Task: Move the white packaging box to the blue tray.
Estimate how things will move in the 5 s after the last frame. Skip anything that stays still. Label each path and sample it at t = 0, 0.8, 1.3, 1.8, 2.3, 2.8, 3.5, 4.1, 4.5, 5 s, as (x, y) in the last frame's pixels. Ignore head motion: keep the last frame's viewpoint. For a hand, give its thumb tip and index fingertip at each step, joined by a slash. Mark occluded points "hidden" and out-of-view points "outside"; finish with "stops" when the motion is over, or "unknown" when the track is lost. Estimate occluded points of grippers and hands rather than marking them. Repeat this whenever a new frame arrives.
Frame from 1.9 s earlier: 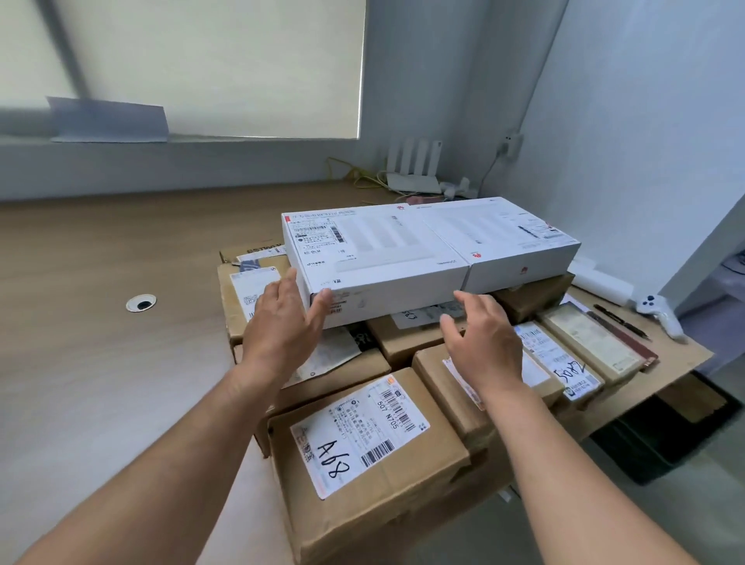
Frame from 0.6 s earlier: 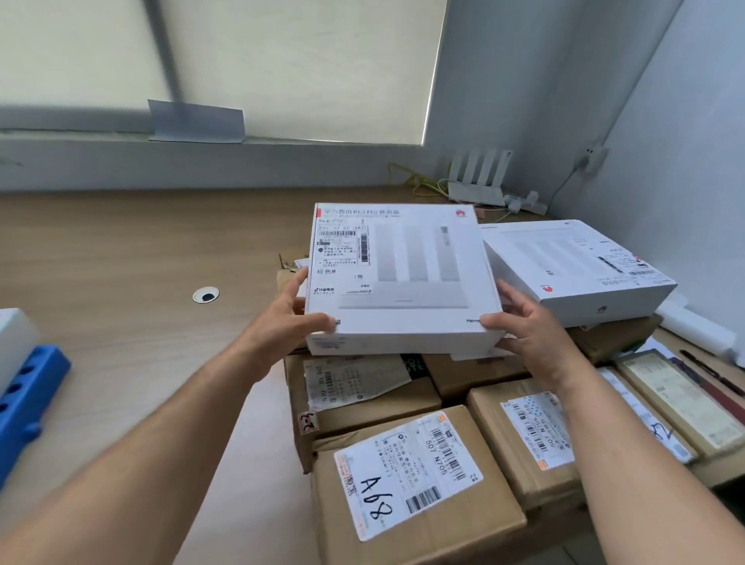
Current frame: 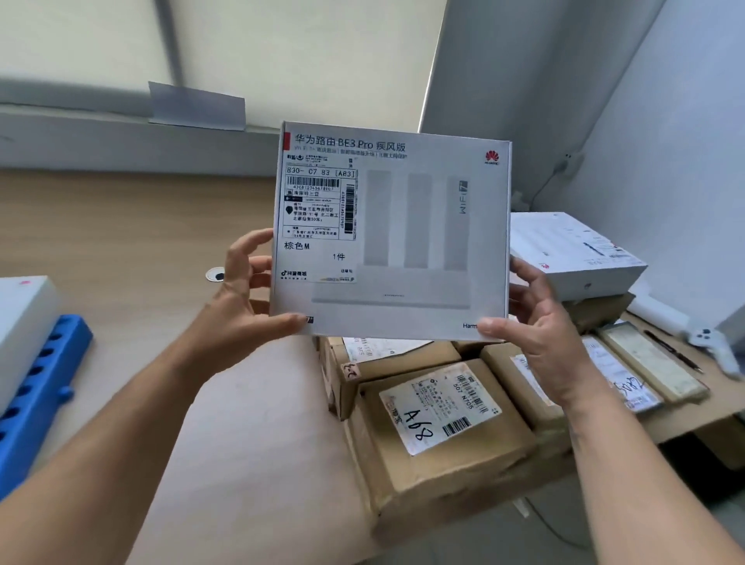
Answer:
white Huawei router box: (392, 233) (139, 510) outside outside outside outside outside outside outside outside
left hand: (306, 321)/(278, 229) outside outside unknown
right hand: (478, 327)/(496, 260) outside/(353, 447) outside/(35, 554) outside outside outside outside outside outside outside

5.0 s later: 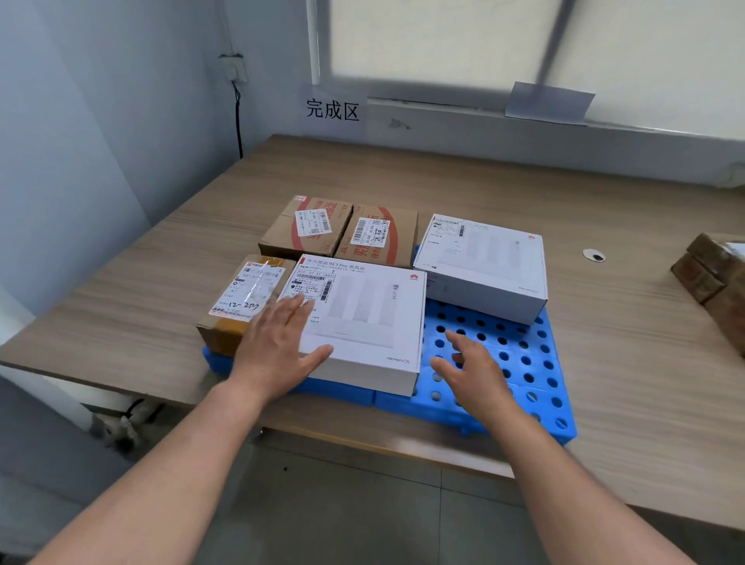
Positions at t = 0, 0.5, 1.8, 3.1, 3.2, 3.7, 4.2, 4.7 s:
left hand: (331, 338)/(310, 289) (587, 416)/(551, 367) outside outside outside outside outside outside
right hand: (434, 356)/(448, 326) (641, 417)/(631, 384) outside outside outside outside outside outside

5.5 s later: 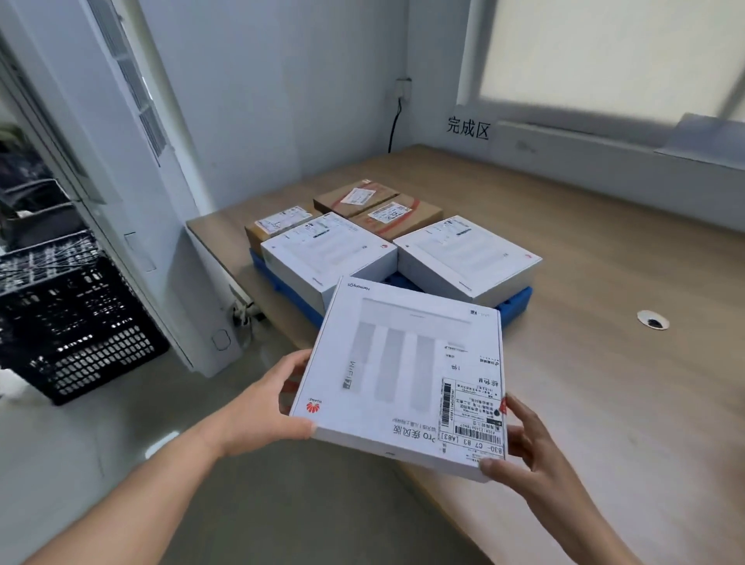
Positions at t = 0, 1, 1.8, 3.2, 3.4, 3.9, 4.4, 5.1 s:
white Huawei router box: (407, 373) (392, 320) (400, 307) (412, 320) stops
left hand: (316, 427)/(323, 352) (326, 309)/(355, 280) (335, 300)/(361, 260) (396, 238)/(400, 222) (401, 242)/(403, 231) (388, 216)/(391, 202) (370, 219)/(366, 206) (308, 214)/(313, 206)
right hand: (481, 475)/(495, 394) (388, 389)/(443, 362) (399, 354)/(451, 331) (489, 272)/(513, 272) (487, 273)/(495, 278) (471, 262)/(498, 246) (439, 252)/(454, 245) (366, 233)/(380, 220)

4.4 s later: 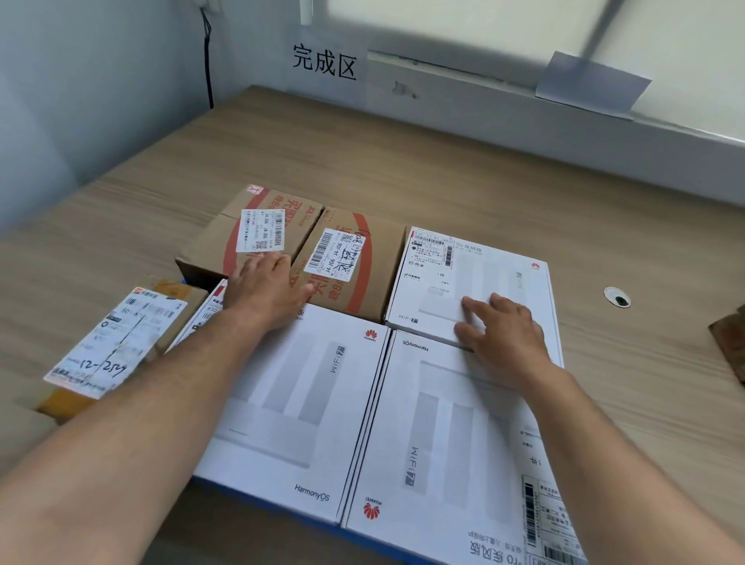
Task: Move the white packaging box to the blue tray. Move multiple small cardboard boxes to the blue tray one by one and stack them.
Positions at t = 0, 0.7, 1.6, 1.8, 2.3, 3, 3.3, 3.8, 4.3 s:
left hand: (312, 279)/(285, 250) (193, 320)/(189, 288) (148, 375)/(140, 325) (242, 395)/(223, 336) outside/(490, 471) outside outside outside outside
right hand: (460, 320)/(465, 295) (353, 339)/(357, 297) (270, 399)/(275, 341) (317, 401)/(321, 356) (595, 558)/(598, 517) outside outside outside outside

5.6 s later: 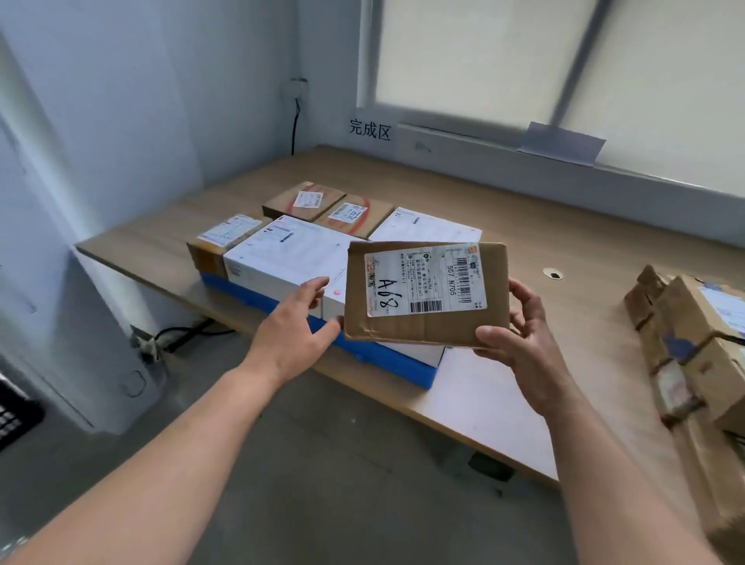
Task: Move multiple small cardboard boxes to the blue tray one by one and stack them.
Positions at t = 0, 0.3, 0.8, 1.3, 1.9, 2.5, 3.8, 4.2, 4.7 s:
cardboard box marked A68: (427, 291) (328, 266) (286, 220) (314, 196) (331, 180) (323, 186) stops
left hand: (342, 316)/(328, 272) (263, 300)/(244, 254) (220, 253)/(202, 215) (249, 208)/(239, 179) (275, 184)/(275, 160) (284, 190)/(286, 165) (275, 171)/(270, 154) (310, 206)/(316, 198) (424, 299)/(437, 274)
right hand: (480, 334)/(499, 277) (376, 300)/(395, 251) (314, 240)/(336, 210) (330, 210)/(348, 190) (332, 180)/(351, 175) (334, 180)/(329, 183) (335, 191)/(351, 187) (360, 222)/(369, 209) (469, 328)/(490, 308)

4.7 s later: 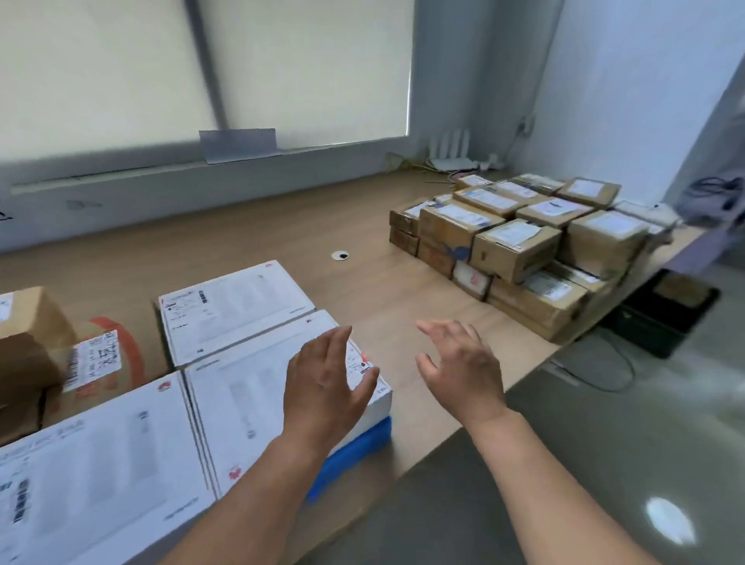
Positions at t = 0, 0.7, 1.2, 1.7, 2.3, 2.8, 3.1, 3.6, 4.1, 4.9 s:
cardboard box with blue-dotted label: (605, 239) (605, 239) (605, 239) (605, 239) (604, 237) (615, 230) (625, 214) (629, 203) (574, 217) (431, 280)
left hand: (373, 371)/(347, 336) (527, 281)/(505, 250) (573, 256)/(552, 230) (623, 230)/(587, 214) (620, 228)/(584, 234) (622, 225)/(594, 219) (630, 217)/(606, 204) (623, 217)/(617, 190) (563, 229)/(536, 212) (404, 348)/(355, 323)
right hand: (423, 357)/(421, 325) (560, 299)/(562, 276) (606, 268)/(609, 252) (648, 225)/(651, 214) (638, 219)/(631, 219) (647, 215)/(639, 217) (665, 203)/(655, 198) (681, 207)/(660, 188) (640, 216)/(602, 199) (495, 278)/(464, 256)

